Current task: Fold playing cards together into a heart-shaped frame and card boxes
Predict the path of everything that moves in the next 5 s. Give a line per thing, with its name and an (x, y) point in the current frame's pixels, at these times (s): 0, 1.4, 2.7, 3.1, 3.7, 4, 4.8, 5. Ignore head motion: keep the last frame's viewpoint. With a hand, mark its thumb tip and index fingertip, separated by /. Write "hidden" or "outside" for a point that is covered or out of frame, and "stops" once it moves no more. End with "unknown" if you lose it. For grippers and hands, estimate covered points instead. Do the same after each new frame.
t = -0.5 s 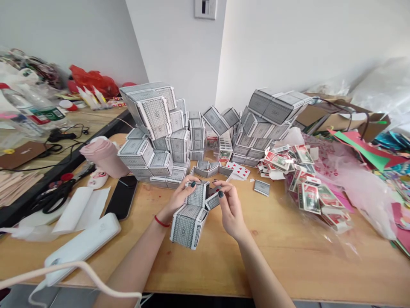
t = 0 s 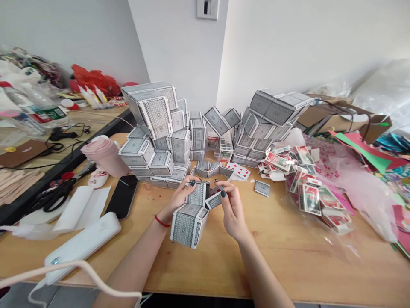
heart-shaped playing card box: (193, 213) (191, 216) (191, 218) (191, 220) (190, 221) stops
left hand: (197, 184)/(198, 183) (197, 186)/(200, 183) (199, 189)/(202, 187) (201, 190)/(205, 189) (203, 192)/(206, 191) stops
right hand: (225, 194)/(221, 194) (221, 196)/(218, 192) (216, 199)/(215, 197) (216, 200)/(215, 204) (215, 203)/(216, 209) (215, 204)/(217, 211) stops

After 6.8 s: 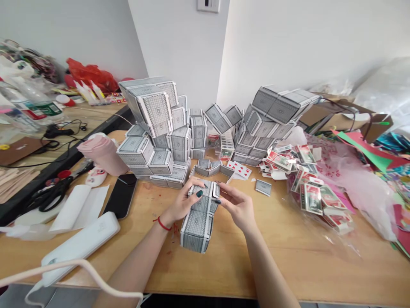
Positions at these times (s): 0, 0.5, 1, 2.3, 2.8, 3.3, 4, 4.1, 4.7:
heart-shaped playing card box: (199, 216) (199, 216) (199, 216) (196, 211) (206, 192) (208, 200) (207, 207) (204, 207) (204, 204)
right hand: (218, 201)/(219, 186) (218, 201)/(214, 193) (217, 200)/(215, 192) (221, 201)/(211, 190) (221, 201)/(220, 181) (226, 192)/(225, 177) (223, 199)/(223, 180) (222, 203)/(221, 182) (222, 206)/(223, 184)

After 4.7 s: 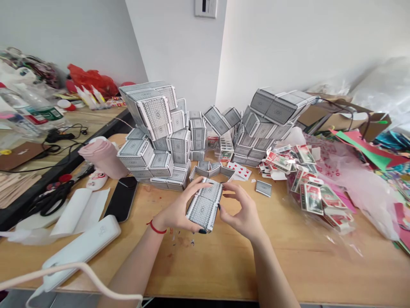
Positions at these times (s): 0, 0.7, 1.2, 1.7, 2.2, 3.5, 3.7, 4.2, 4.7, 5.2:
heart-shaped playing card box: (204, 205) (204, 205) (202, 204) (204, 206) (204, 206) (199, 197) (200, 198) (203, 200) (205, 201) (207, 200)
left hand: (203, 235)/(211, 186) (201, 232)/(206, 180) (194, 228)/(205, 180) (202, 239)/(210, 186) (201, 238)/(208, 185) (205, 230)/(196, 186) (205, 230)/(196, 186) (207, 228)/(200, 190) (208, 222)/(204, 195) (208, 223)/(205, 197)
right hand: (222, 208)/(222, 185) (223, 208)/(235, 201) (224, 208)/(237, 199) (225, 207)/(230, 191) (225, 210)/(228, 196) (212, 183)/(206, 170) (214, 181)/(205, 172) (219, 194)/(209, 171) (223, 192)/(210, 174) (223, 190)/(213, 176)

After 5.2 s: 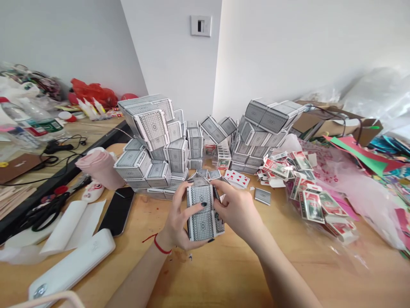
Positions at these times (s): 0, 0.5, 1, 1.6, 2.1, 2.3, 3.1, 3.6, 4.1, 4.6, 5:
heart-shaped playing card box: (204, 211) (205, 212) (205, 212) (204, 211) (202, 212) (202, 213) (201, 215) (208, 220) (207, 220) (205, 218) (202, 215)
left hand: (206, 235)/(202, 208) (207, 237)/(202, 208) (207, 238)/(202, 207) (208, 237)/(202, 206) (208, 241)/(199, 206) (209, 245)/(198, 207) (208, 250)/(198, 209) (211, 252)/(205, 216) (211, 252)/(204, 215) (211, 251)/(201, 212) (210, 249)/(199, 210)

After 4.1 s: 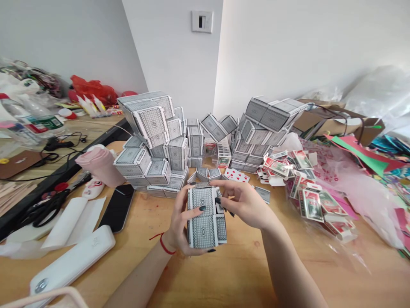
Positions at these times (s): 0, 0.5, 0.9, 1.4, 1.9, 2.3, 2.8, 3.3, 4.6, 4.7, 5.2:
heart-shaped playing card box: (206, 217) (204, 215) (201, 212) (199, 207) (194, 202) (197, 204) (197, 203) (197, 203) (192, 199) (192, 199) (201, 208)
left hand: (209, 249)/(203, 212) (209, 248)/(200, 210) (209, 246)/(198, 207) (206, 242)/(192, 201) (203, 233)/(191, 195) (202, 238)/(192, 198) (201, 238)/(190, 196) (200, 237)/(191, 195) (188, 227)/(185, 188) (188, 227)/(185, 188) (166, 210)/(194, 188)
right hand: (221, 201)/(209, 185) (213, 195)/(208, 185) (215, 188)/(208, 182) (210, 200)/(206, 175) (213, 225)/(206, 202) (220, 231)/(213, 204) (221, 234)/(215, 205) (222, 231)/(214, 205) (208, 226)/(199, 189) (208, 226)/(198, 189) (206, 197)/(207, 174)

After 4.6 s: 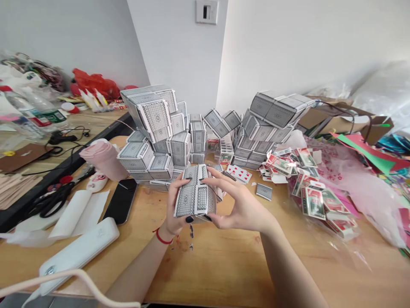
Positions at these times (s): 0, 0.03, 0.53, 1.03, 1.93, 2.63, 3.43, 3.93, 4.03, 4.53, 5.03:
heart-shaped playing card box: (195, 193) (195, 193) (204, 203) (207, 201) (202, 194) (204, 196) (205, 191) (207, 208) stops
left hand: (191, 221)/(188, 183) (192, 220)/(188, 183) (169, 204)/(197, 182) (177, 197)/(188, 181) (187, 194)/(193, 189) (191, 196)/(196, 194) (200, 199)/(201, 185) (206, 208)/(206, 200) (203, 206)/(205, 201) (197, 205)/(201, 203) (201, 206)/(198, 200)
right hand: (211, 220)/(202, 183) (211, 220)/(201, 184) (209, 192)/(210, 170) (215, 188)/(212, 177) (211, 193)/(209, 188) (211, 195)/(207, 191) (208, 191)/(207, 176) (208, 184)/(203, 183) (207, 187)/(201, 183) (205, 189)/(199, 182) (206, 191)/(199, 182)

